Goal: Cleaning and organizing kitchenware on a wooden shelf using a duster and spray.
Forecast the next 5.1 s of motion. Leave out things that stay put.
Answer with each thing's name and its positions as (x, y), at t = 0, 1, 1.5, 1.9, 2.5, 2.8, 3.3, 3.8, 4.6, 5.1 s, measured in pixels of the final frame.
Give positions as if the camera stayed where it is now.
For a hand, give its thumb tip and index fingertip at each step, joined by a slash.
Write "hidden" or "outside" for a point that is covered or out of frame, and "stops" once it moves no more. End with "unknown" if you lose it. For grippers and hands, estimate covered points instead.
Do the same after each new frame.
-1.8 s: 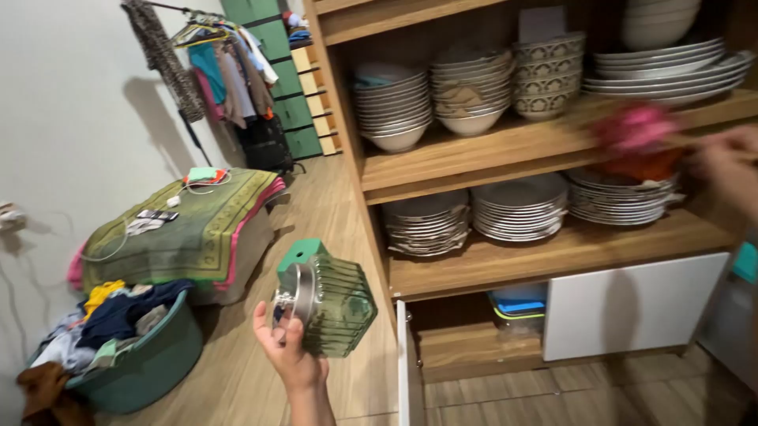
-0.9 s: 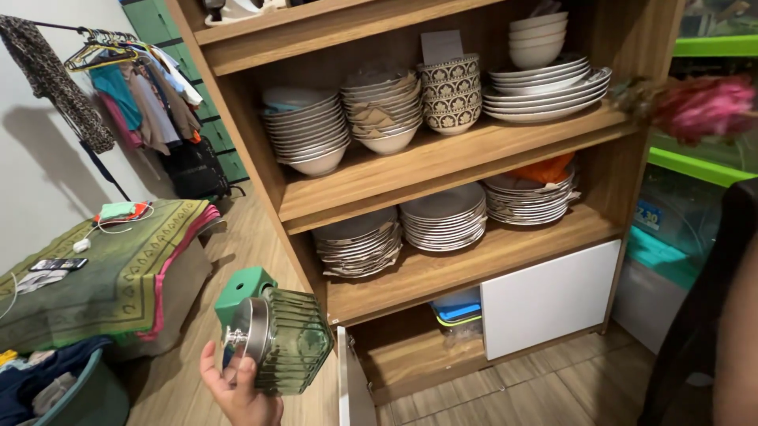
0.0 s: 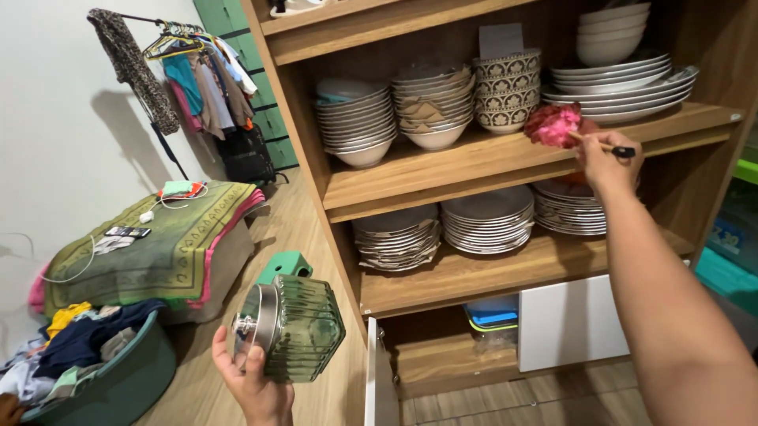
pink and brown feather duster: (557, 125) (612, 138) (495, 259) (465, 282) (391, 332) (327, 370) (395, 332) (413, 331) (393, 277) (469, 6)
small square ribbed green glass jar: (294, 328) (281, 321) (282, 321) (290, 311) (284, 311) (275, 321) (289, 319) (289, 331) (302, 242) outside
white cabinet door: (377, 379) (377, 379) (377, 379) (377, 379) (377, 379) (371, 402) (454, 410) (452, 342) (353, 300) (353, 300)
left hand: (253, 351)/(223, 328) (240, 346)/(211, 323) (240, 344)/(214, 320) (243, 335)/(229, 310) (222, 347)/(226, 308) (218, 357)/(217, 315) (234, 353)/(233, 313) (236, 365)/(233, 324) (248, 279)/(223, 250) outside
right hand: (590, 136)/(587, 138) (577, 192)/(587, 187) (590, 283)/(587, 300) (529, 304)/(528, 311) (458, 394)/(459, 391) outside/(366, 415) (442, 392)/(434, 367) (492, 348)/(476, 351) (357, 238)/(352, 206) outside

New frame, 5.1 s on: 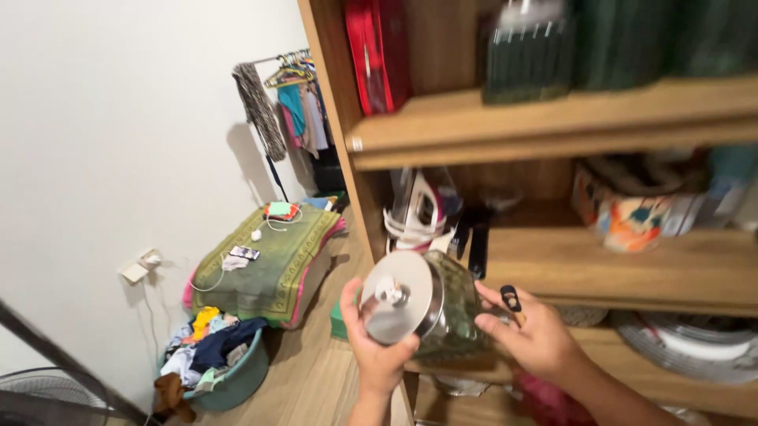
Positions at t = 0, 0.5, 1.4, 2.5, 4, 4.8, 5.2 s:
pink and brown feather duster: (547, 396) (608, 204) (602, 180) (594, 164) (502, 86) (494, 95) (545, 183)
small square ribbed green glass jar: (424, 308) (436, 102) (452, 68) (447, 60) (439, 66) (437, 80) (437, 80)
left hand: (413, 338)/(358, 281) (444, 70)/(375, 30) (456, 32)/outside (468, 87)/(447, 65) (466, 93)/(448, 77) (481, 87)/(465, 71) (491, 61)/(470, 69)
right hand: (483, 321)/(482, 282) (560, 143)/(550, 101) (568, 118)/(555, 95) (569, 108)/(554, 89) (505, 100)/(512, 65) (491, 107)/(524, 65) (519, 62)/(541, 71)

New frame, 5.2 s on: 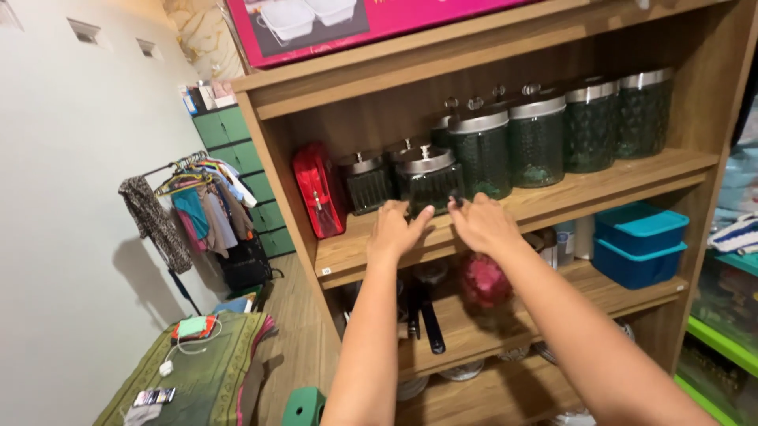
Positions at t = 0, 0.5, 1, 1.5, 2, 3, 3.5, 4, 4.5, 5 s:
pink and brown feather duster: (484, 279) (429, 276) (452, 272) (456, 273) (451, 274) (442, 275) (444, 274) (444, 275) (443, 276) (440, 280)
dimpled green glass jar with knob lid: (538, 141) (538, 141) (538, 141) (551, 140) (579, 147) (539, 291) (519, 281) (530, 275) stops
large dimpled green glass jar with knob lid: (481, 154) (481, 154) (481, 154) (481, 154) (481, 154) (481, 154) (481, 154) (489, 153) (519, 152) (668, 258)
left hand: (431, 208)/(413, 205) (435, 224)/(426, 231) (437, 210)/(426, 231) (436, 214)/(424, 231) (433, 214)/(420, 231) stops
right hand: (449, 208)/(459, 203) (423, 174)/(437, 199) (548, 166)/(596, 134) (559, 171)/(603, 132) (572, 158)/(622, 118) (535, 308)/(562, 264) (512, 304)/(550, 258) (495, 158)/(538, 122) (515, 171)/(548, 127) (664, 297)/(689, 258)

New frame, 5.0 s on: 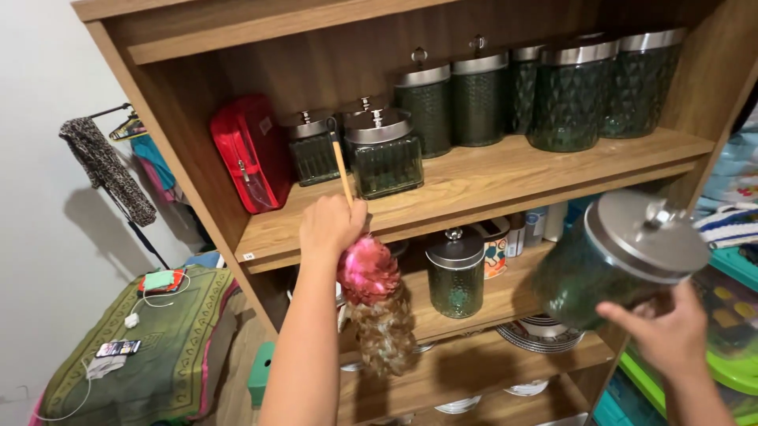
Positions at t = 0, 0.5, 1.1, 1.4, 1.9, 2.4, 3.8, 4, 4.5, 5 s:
pink and brown feather duster: (368, 271) (369, 272) (374, 273) (376, 274) (374, 274) (370, 273) (330, 285) (330, 285) (332, 285) (339, 285)
large dimpled green glass jar with knob lid: (616, 260) (550, 267) (554, 255) stops
dimpled green glass jar with knob lid: (480, 98) (480, 98) (480, 98) (480, 98) (486, 95) (523, 118) (412, 292) (411, 289) (420, 291) (420, 291)
left hand: (359, 200)/(347, 213) (359, 201)/(347, 216) (363, 201)/(351, 217) (362, 204)/(350, 220) (363, 206)/(350, 220) (362, 206)/(349, 221) (332, 214)/(332, 217) stops
right hand: (602, 305)/(638, 263) (535, 287)/(578, 243) (572, 232)/(594, 223) (491, 114)/(520, 69) (462, 100)/(510, 49) (515, 127)/(575, 75) (402, 307)/(424, 265) (402, 305)/(424, 263) (413, 315)/(436, 273) (441, 122)/(473, 112)

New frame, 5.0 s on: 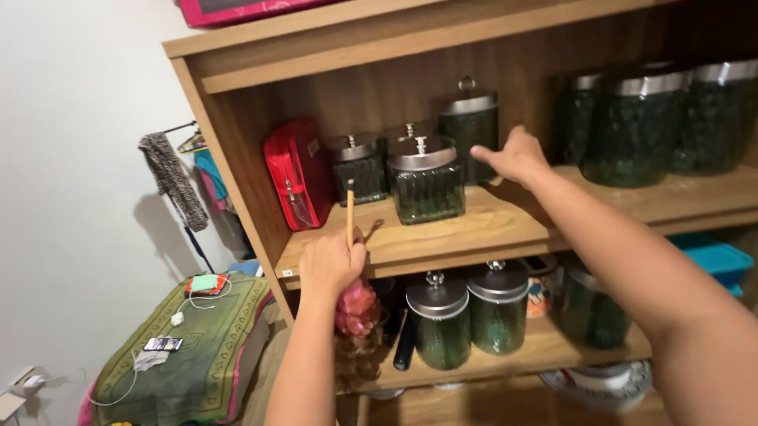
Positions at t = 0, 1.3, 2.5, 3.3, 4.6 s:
dimpled green glass jar with knob lid: (470, 135) (470, 135) (516, 151) stops
diamond-pattern green glass jar with flat lid: (577, 120) (576, 120) (575, 121) (559, 131) (472, 128)
right hand: (477, 152)/(512, 144) (553, 38)/(562, 6) (516, 119)/(529, 92) (571, 117)/(585, 80) (516, 156)/(506, 150)

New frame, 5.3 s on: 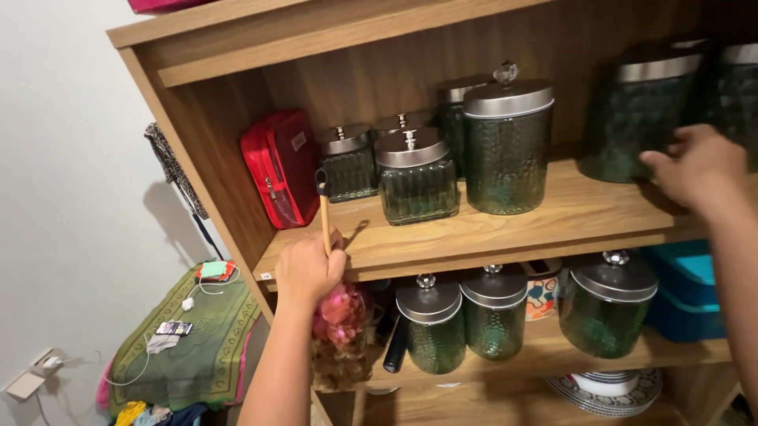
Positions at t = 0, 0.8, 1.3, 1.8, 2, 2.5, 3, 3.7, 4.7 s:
dimpled green glass jar with knob lid: (507, 147) (507, 147) (507, 147) (507, 147) (512, 147) (604, 131) (614, 134) stops
diamond-pattern green glass jar with flat lid: (640, 118) (570, 112) (570, 113) (574, 107) stops
diamond-pattern green glass jar with flat lid: (734, 97) (734, 97) (734, 97) (734, 97) (734, 97) (734, 97) outside (610, 159) (504, 145)
right hand: (646, 160)/(684, 137) (577, 154)/(582, 137) (586, 127)/(615, 127) (568, 111)/(558, 123) (509, 164)/(555, 102) (581, 150)/(664, 96) (708, 131)/outside (578, 191)/(663, 126) (700, 90)/(749, 81)

